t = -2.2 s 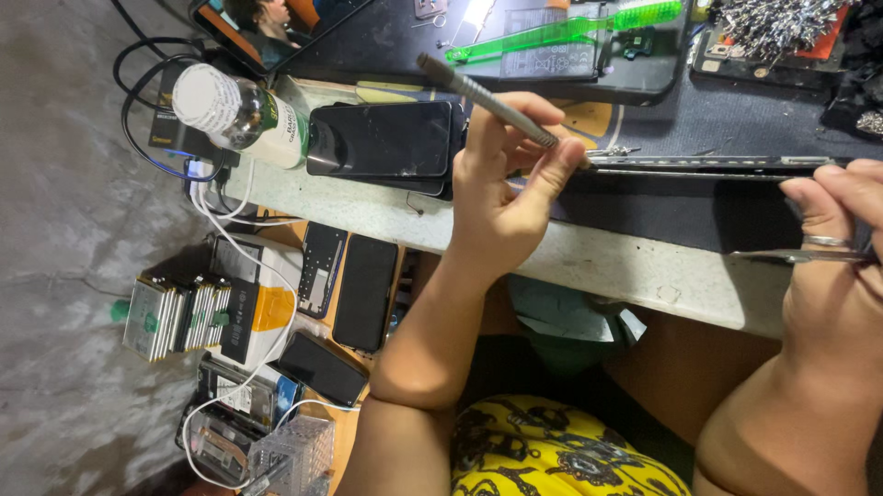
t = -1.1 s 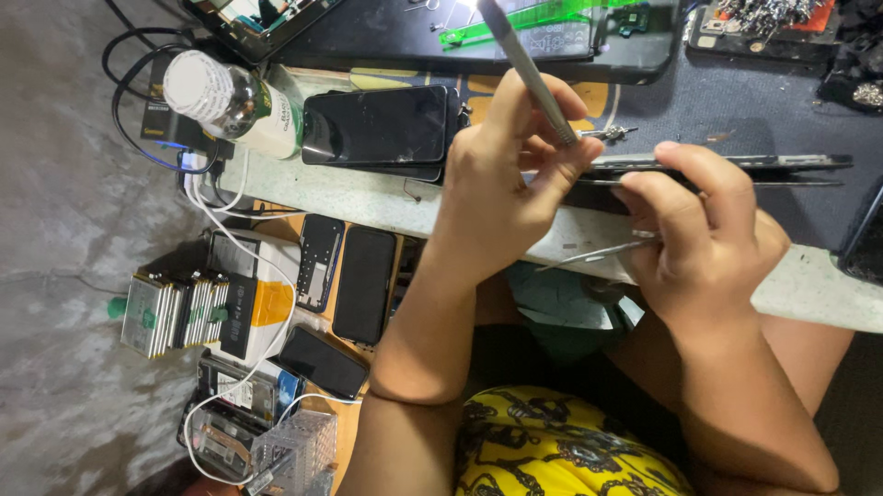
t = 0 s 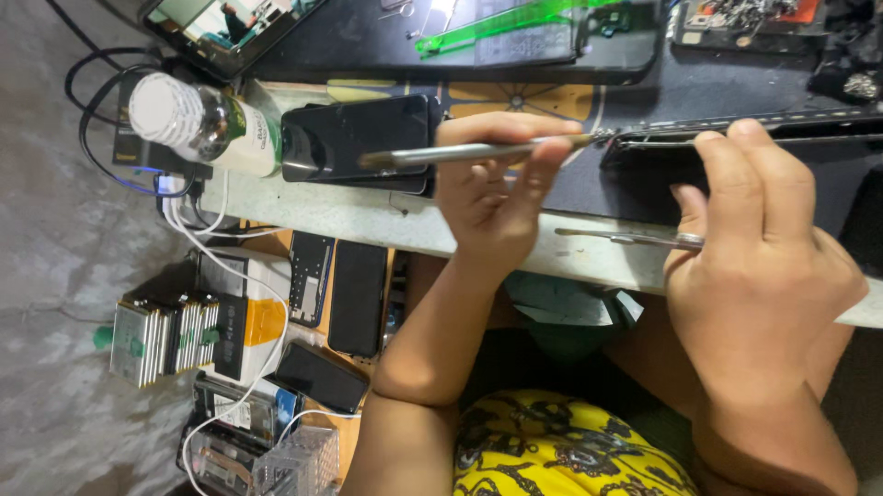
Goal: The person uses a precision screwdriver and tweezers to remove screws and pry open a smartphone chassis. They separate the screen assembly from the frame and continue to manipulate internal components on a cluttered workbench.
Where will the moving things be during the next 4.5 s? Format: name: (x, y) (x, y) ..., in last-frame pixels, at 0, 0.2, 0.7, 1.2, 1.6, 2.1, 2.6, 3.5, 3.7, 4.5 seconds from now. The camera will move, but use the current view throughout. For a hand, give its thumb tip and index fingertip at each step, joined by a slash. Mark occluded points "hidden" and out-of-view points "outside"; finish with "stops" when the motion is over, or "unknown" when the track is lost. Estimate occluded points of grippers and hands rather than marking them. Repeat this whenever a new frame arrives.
silver precision knife: (483, 150) (494, 157) (508, 154) (509, 140) (511, 111) (508, 145) (513, 114) (518, 123) (503, 125) (487, 150)
flat metal pry tool: (662, 241) (661, 233) (665, 233) (663, 233) (667, 227) (664, 237) (665, 231) (664, 241) (664, 249) (670, 261)
smartphone chassis frame: (752, 123) (745, 121) (729, 122) (723, 123) (726, 125) (728, 124) (727, 122) (734, 124) (728, 125) (763, 110)
phone screen with flex cable: (752, 141) (747, 140) (736, 139) (733, 140) (734, 143) (736, 142) (734, 142) (738, 152) (733, 158) (762, 155)
left hand: (555, 156)/(518, 136) (580, 158)/(542, 144) (587, 150)/(555, 137) (580, 141)/(553, 118) (587, 129)/(560, 116) (583, 147)/(556, 133) (587, 131)/(557, 118) (586, 139)/(558, 126) (574, 134)/(548, 125) (564, 148)/(532, 133)
right hand: (683, 188)/(713, 149) (687, 189)/(714, 151) (698, 209)/(717, 161) (706, 218)/(717, 176) (710, 223)/(718, 181) (707, 223)/(719, 177) (704, 227)/(718, 178) (694, 209)/(717, 169) (695, 211)/(714, 179) (693, 207)/(706, 170)

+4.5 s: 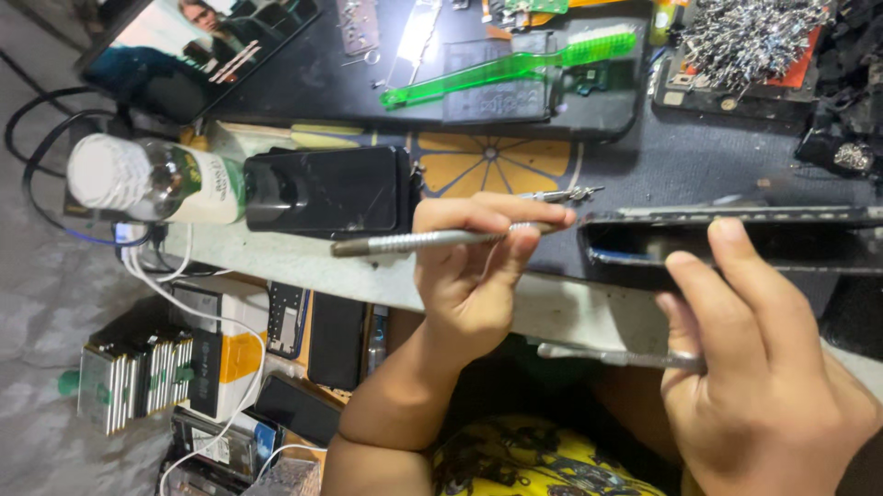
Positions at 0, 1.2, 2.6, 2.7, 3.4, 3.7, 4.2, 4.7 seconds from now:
silver precision knife: (453, 238) (481, 279) (588, 292) (607, 290) (484, 266) (469, 288) (456, 277) (458, 245)
flat metal pry tool: (648, 360) (648, 385) (654, 367) (650, 369) (770, 379) (758, 327) hidden hidden
smartphone chassis frame: (745, 216) (721, 219) (767, 295) (762, 280) (682, 196) (637, 192) (614, 160) (646, 160)
phone screen with flex cable: (745, 255) (720, 275) (735, 328) (732, 320) (702, 267) (684, 224) (679, 214) (711, 222)
left hand: (535, 236)/(499, 223) (567, 250)/(546, 235) (607, 300)/(614, 264) (581, 280)/(603, 257) (540, 235)/(526, 240) (522, 235)/(505, 233) (507, 220)/(495, 223) (525, 223)/(514, 217)
right hand: (673, 297)/(686, 267) (688, 351)/(672, 289) (697, 361)/(677, 316) (694, 365)/(669, 315) (711, 330)/(800, 314) (715, 285)/(833, 240) (713, 284)/(805, 200) (738, 250)/(751, 235)

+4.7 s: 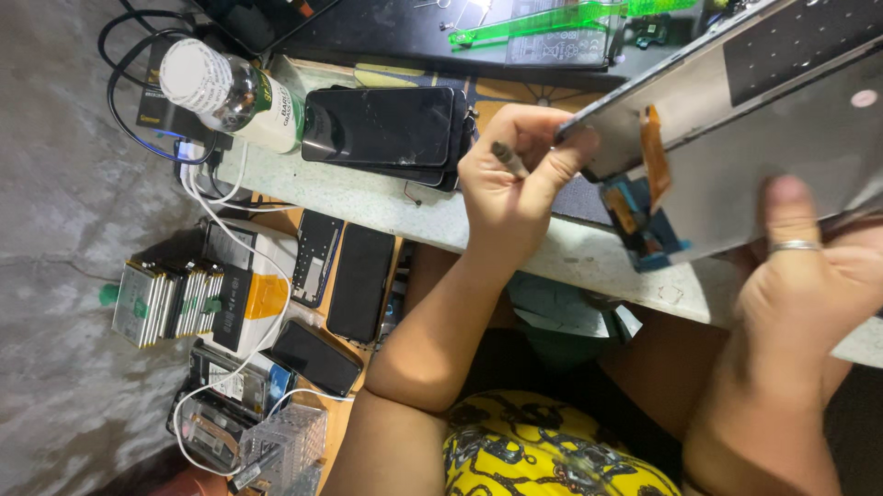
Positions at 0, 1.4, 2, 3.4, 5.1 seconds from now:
silver precision knife: (513, 163) (567, 173) (543, 149) (510, 160) (710, 291)
flat metal pry tool: hidden outside outside (870, 188) hidden
smartphone chassis frame: (711, 80) (642, 186) (614, 205) (601, 206) (685, 219)
phone screen with flex cable: (759, 168) (790, 203) (755, 221) (738, 221) hidden
left hand: (582, 143)/(571, 138) (637, 173)/(641, 136) (610, 153)/(620, 134) (586, 150)/(590, 161) (714, 246)/(681, 239)
right hand: (783, 195)/(798, 183) (823, 161)/(842, 139) (763, 171)/(766, 158) (751, 176)/(752, 174) unknown

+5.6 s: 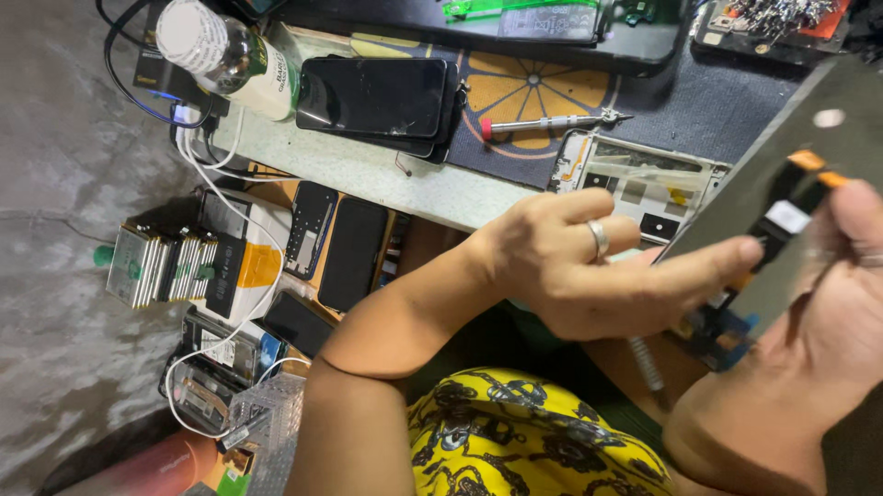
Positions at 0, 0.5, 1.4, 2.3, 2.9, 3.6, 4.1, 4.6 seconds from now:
silver precision knife: (640, 351) (594, 367) (414, 145) (404, 173) (409, 163) (529, 98) (479, 141) (490, 141)
flat metal pry tool: hidden (816, 167) (822, 140) (685, 100) (869, 64) (696, 143) (789, 72) (728, 142)
phone screen with flex cable: (780, 207) (707, 231) (388, 78) (378, 71) (381, 59) stops
left hand: (658, 261)/(719, 262) (621, 274)/(673, 287) (403, 116)/(412, 79) (435, 127)/(412, 117) (451, 144)/(441, 125) (541, 103)/(576, 107) (516, 131)/(513, 116) (524, 133)/(525, 119)
right hand: (829, 233)/(836, 244) (753, 204)/(735, 160) (765, 158)/(773, 147) (675, 124)/(682, 123) (819, 80)/(795, 90) (635, 153)/(653, 129) (762, 124)/(759, 102) (758, 161)/(742, 126)

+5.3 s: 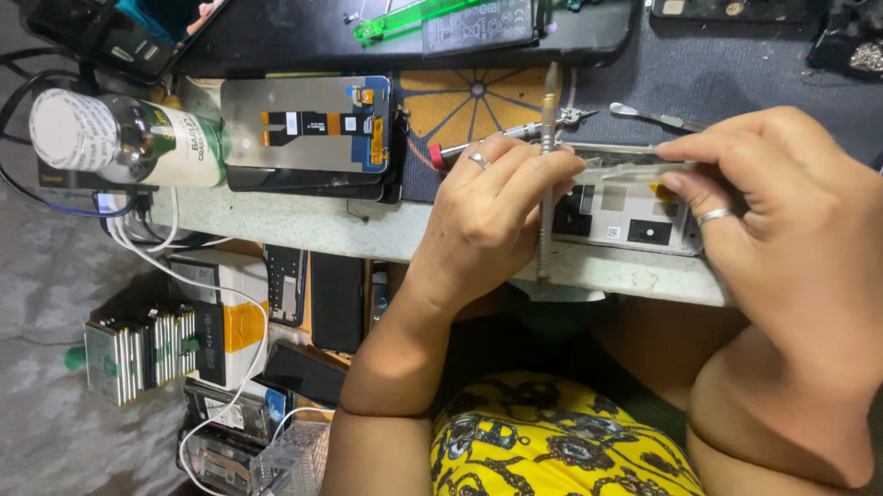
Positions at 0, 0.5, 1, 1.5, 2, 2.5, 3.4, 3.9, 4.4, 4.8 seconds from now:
silver precision knife: (548, 172) (531, 200) (465, 176) (493, 228) (536, 223) (506, 207) (471, 172) (504, 205) (482, 189) (472, 188)
smartphone chassis frame: (635, 201) (642, 200) (622, 206) (652, 202) (649, 199) (654, 199) (623, 186) (642, 196) (612, 171) (630, 160)
left hand: (555, 185)/(574, 161) (535, 197)/(549, 184) (502, 154)/(499, 145) (557, 237)/(529, 205) (569, 260)/(563, 220) (560, 245)/(532, 201) (499, 155)/(490, 151) (547, 286)/(520, 194) (526, 211)/(503, 176) (527, 199)/(497, 170)
right hand: (670, 175)/(674, 145) (646, 214)/(635, 174) (630, 217)/(629, 189) (731, 256)/(761, 144) (768, 199)/(783, 156) (805, 218)/(756, 174) (755, 172)/(747, 98) (777, 150)/(728, 139) (772, 127)/(739, 131) (736, 167)/(738, 137)

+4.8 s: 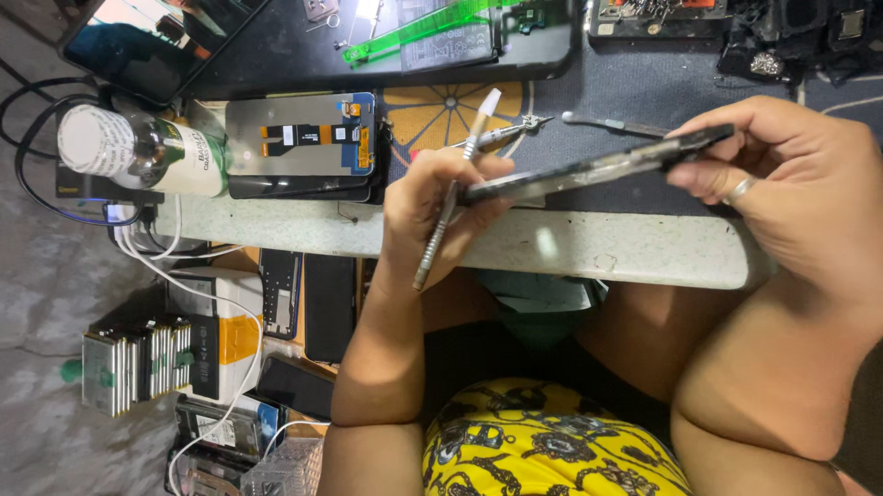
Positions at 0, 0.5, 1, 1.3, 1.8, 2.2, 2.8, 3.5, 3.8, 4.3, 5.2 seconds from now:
silver precision knife: (455, 190) (450, 185) (437, 195) (442, 192) (441, 185) (453, 190) (500, 217) (508, 244) (504, 241) (492, 232) (481, 206)
smartphone chassis frame: (597, 165) (603, 159) (598, 167) (597, 158) (598, 144) (607, 145) (683, 154) (632, 165) (618, 163) (611, 169) (615, 216)
left hand: (505, 200)/(477, 173) (519, 237)/(465, 176) (509, 223)/(452, 181) (512, 219)/(455, 182) (514, 204)/(458, 181) (526, 211)/(472, 183) (537, 231)/(516, 209) (553, 234)/(528, 226) (539, 224)/(524, 226) (533, 207)/(514, 212) (511, 193)/(510, 166)
right hand: (684, 164)/(684, 139) (703, 125)/(705, 172) (712, 124)/(687, 145) (715, 114)/(687, 143) (720, 109)/(689, 127) (719, 117)/(692, 113) (697, 125)/(737, 91) (702, 128)/(729, 17) (693, 144)/(708, 4) (671, 131)/(678, 41) (606, 163)/(609, 142)

